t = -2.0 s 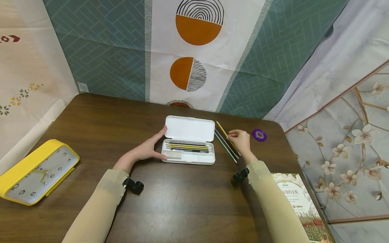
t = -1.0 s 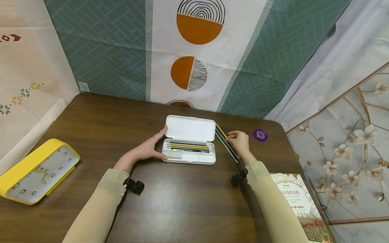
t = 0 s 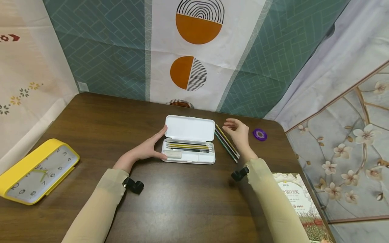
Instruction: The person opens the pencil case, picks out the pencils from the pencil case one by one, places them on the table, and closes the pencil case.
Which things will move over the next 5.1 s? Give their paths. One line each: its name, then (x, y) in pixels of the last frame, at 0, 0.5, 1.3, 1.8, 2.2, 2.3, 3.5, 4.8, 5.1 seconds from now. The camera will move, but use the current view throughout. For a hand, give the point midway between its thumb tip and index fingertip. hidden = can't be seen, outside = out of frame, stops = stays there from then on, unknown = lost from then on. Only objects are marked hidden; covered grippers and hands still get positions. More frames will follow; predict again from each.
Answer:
right hand: (222, 124) (199, 129) (189, 142) (188, 144) stops

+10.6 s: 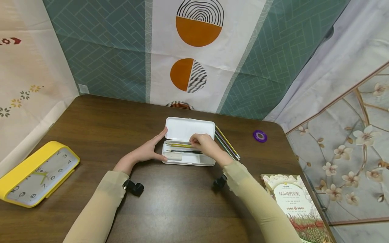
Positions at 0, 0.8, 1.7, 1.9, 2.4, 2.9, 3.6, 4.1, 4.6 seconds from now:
yellow and black pencil: (190, 146) (216, 126) (233, 132) (233, 134) (232, 139) stops
right hand: (189, 143) (216, 125) (232, 129) (233, 132) (231, 136) (230, 138) (230, 137) (227, 127) (209, 121)

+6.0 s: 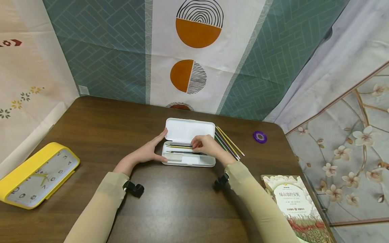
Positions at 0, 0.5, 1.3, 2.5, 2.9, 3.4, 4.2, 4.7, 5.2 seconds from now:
black pencil: hidden hidden hidden hidden (188, 145) (188, 146) (192, 145) (200, 132) (221, 123)
right hand: (190, 148) (190, 149) (189, 148) (187, 150) (187, 150) (187, 149) (190, 142) (201, 129) (222, 121)

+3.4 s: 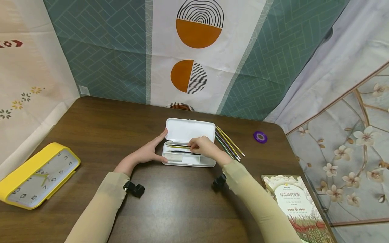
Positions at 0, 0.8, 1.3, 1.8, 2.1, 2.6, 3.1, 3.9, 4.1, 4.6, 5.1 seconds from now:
black pencil: (188, 146) (192, 145) (201, 132) (222, 123) (232, 127) (235, 135) (235, 139) stops
right hand: (188, 149) (190, 142) (201, 129) (222, 121) (231, 125) (235, 132) (234, 136) (233, 137) (233, 134) (213, 124) (193, 138)

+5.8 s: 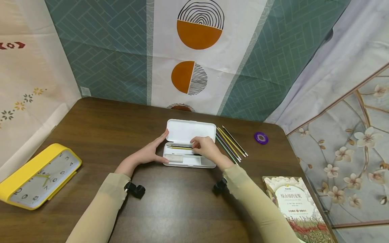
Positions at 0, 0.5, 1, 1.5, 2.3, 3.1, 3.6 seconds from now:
yellow and black pencil: (188, 148) (188, 148) (189, 148) (189, 149) (189, 149) (190, 147) (196, 137)
right hand: (189, 147) (190, 148) (189, 148) (189, 148) (188, 149) (189, 147) (198, 135)

